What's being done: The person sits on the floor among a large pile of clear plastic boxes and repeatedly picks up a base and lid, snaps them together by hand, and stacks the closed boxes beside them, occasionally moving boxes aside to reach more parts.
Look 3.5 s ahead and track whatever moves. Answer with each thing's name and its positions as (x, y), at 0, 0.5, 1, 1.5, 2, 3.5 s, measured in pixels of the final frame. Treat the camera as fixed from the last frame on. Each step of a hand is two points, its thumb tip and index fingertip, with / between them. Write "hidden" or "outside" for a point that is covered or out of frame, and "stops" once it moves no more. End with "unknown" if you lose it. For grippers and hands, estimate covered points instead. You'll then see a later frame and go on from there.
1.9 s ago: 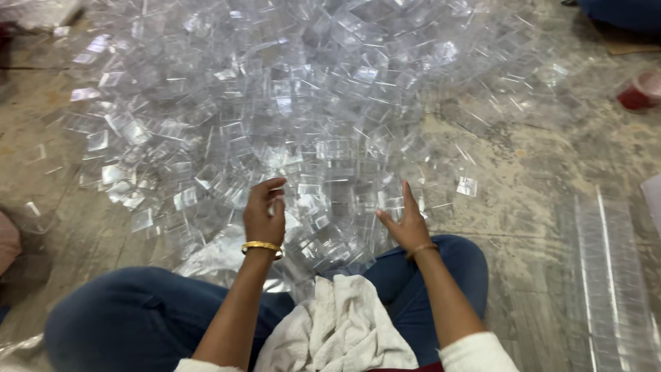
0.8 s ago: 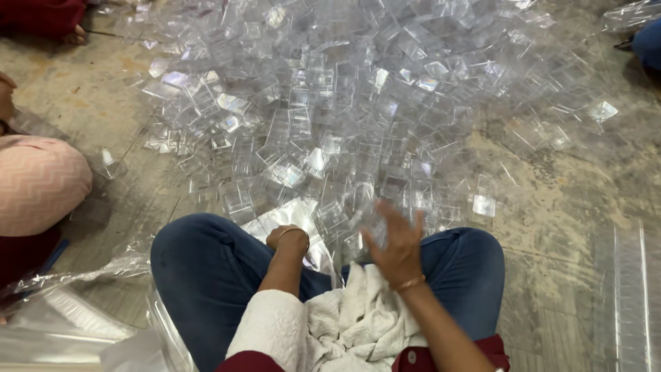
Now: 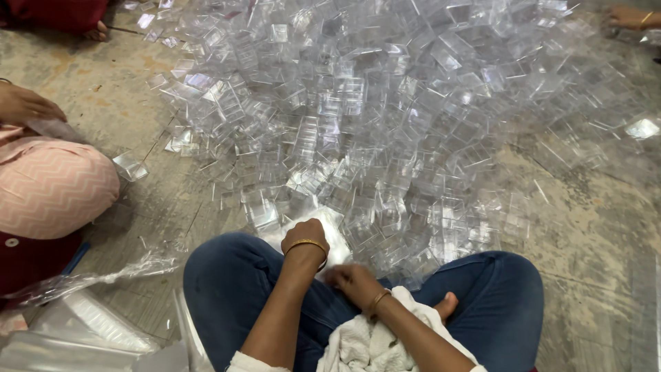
clear plastic bag: (325, 236) (331, 249) (335, 258) (333, 247) (322, 245) (329, 276)
left hand: (318, 239)/(315, 235) (311, 220)/(309, 225) (343, 224)/(333, 230) (328, 210)/(323, 214) (307, 220)/(302, 214) (205, 295)/(221, 305)
right hand: (329, 279)/(323, 276) (347, 304)/(357, 309) (365, 238)/(370, 218) (346, 228)/(349, 232) (353, 219)/(361, 226) (365, 267)/(357, 258)

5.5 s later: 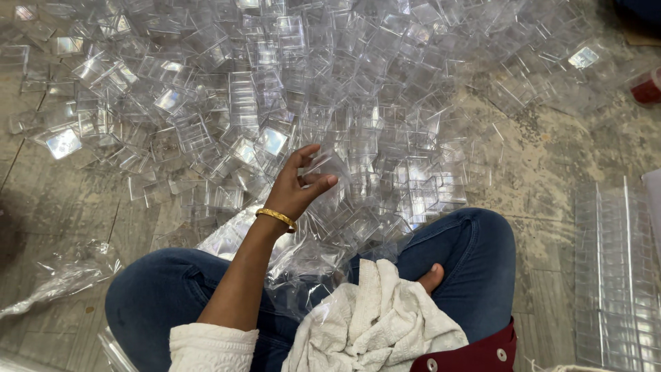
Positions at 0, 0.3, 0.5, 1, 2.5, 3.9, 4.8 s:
long stack of clear plastic boxes: (324, 172) (309, 167) (308, 164) (302, 182) (353, 229) (360, 247) (349, 246)
left hand: (334, 181)/(316, 152) (326, 170)/(305, 148) (317, 167)/(297, 146) (297, 184)/(283, 170) (356, 237)/(345, 215) (347, 225)/(355, 218) (335, 215)/(352, 217)

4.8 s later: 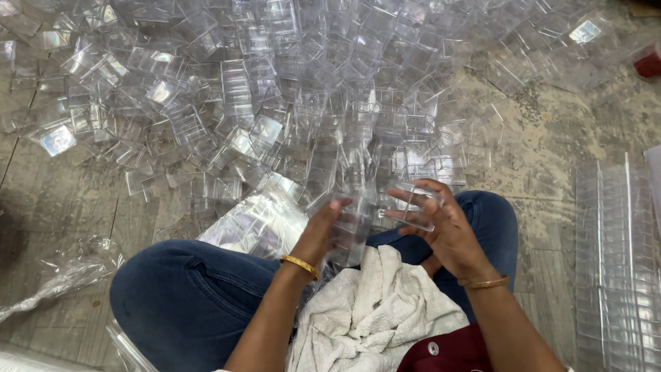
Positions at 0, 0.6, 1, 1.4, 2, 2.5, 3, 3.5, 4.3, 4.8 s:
long stack of clear plastic boxes: (349, 232) (363, 225) (357, 222) (355, 222) (281, 203) (326, 213) (350, 228) (325, 205) (342, 220) (315, 203)
left hand: (334, 202)/(351, 203) (362, 228)/(349, 202) (335, 201)/(354, 197) (330, 199)/(347, 197) (252, 189)/(258, 178) (318, 194)/(318, 186) (345, 213)/(340, 190) (312, 196)/(315, 184) (330, 201)/(322, 172) (303, 190)/(295, 171)
right hand: (425, 201)/(415, 184) (401, 189)/(387, 193) (388, 185)/(375, 192) (387, 196)/(379, 186) (322, 231)/(309, 199) (391, 193)/(410, 165) (384, 186)/(373, 179) (368, 218)/(350, 196) (388, 177)/(374, 169) (337, 257)/(330, 220)

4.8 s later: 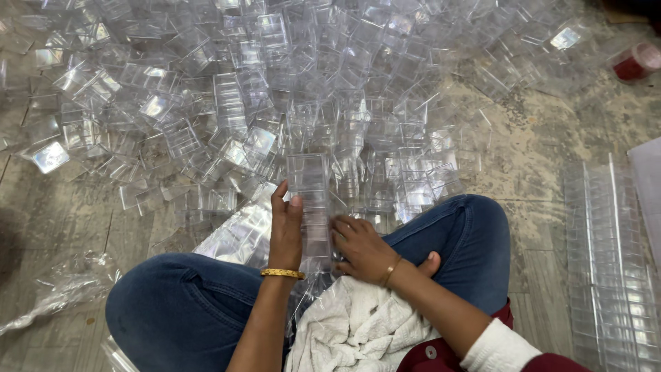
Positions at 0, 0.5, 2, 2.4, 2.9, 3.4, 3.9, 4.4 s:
long stack of clear plastic boxes: (310, 212) (351, 232) (349, 232) (356, 231) (349, 227) (360, 222) stops
left hand: (297, 199)/(290, 181) (346, 220)/(338, 198) (348, 205)/(344, 179) (354, 210)/(344, 177) (344, 204)/(340, 179) (354, 209)/(350, 182) (350, 205)/(345, 177) (356, 207)/(350, 179)
right hand: (333, 264)/(326, 228) (414, 187)/(425, 163) (446, 198)/(445, 167) (378, 200)/(376, 179) (436, 181)/(433, 148) (380, 178)/(381, 156) (416, 148)/(430, 125) (413, 141)/(420, 141)

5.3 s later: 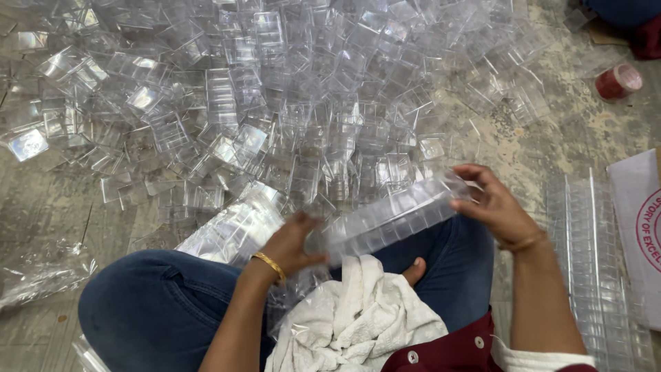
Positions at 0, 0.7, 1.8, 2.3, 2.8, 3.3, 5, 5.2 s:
clear plastic bag: (297, 295) (297, 295) (297, 295) (297, 295) (297, 295) (297, 295) (503, 303) (477, 276)
long stack of clear plastic boxes: (393, 217) (372, 197) (375, 191) (377, 209) (376, 225) (398, 215) (352, 265) (352, 265)
left hand: (325, 259)/(325, 220) (295, 203)/(285, 171) (291, 196)/(295, 180) (293, 196)/(295, 193) (297, 202)/(303, 181) (297, 201)/(296, 180) (429, 220)/(437, 211) (319, 173)/(303, 141)
right hand: (452, 205)/(456, 170) (433, 230)/(435, 192) (428, 233)/(437, 193) (428, 245)/(434, 220) (418, 269)/(431, 221) (432, 259)/(443, 218) (492, 324)/(463, 288) (536, 271)/(538, 260)

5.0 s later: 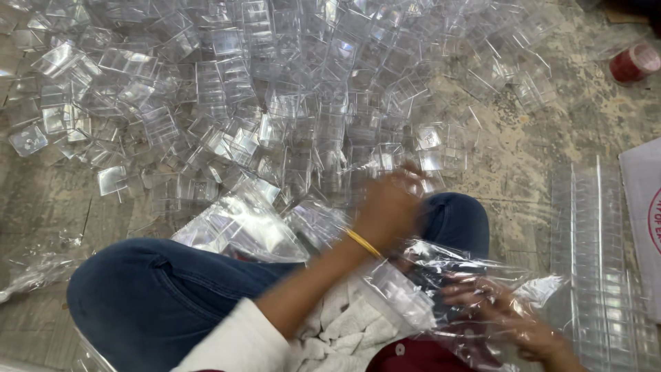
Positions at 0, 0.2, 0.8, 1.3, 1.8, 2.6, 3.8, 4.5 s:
clear plastic bag: (480, 295) (468, 268) (403, 232) stops
short stack of clear plastic boxes: hidden (289, 140) (292, 183) (311, 178) (322, 176) (312, 168) (318, 176) (318, 166)
left hand: (421, 211)/(429, 202) (314, 165)/(296, 132) (275, 170)/(281, 156) (301, 160)/(303, 149) (304, 159)/(311, 149) (284, 156)/(310, 154) (293, 164)/(320, 158) (300, 164)/(295, 142)
right hand: (483, 316)/(457, 279) (535, 263)/(538, 251) (322, 253)/(329, 261) (381, 175)/(353, 156) (364, 158)/(371, 143) (331, 184)/(335, 152) (344, 177)/(343, 143) (338, 193)/(332, 169)

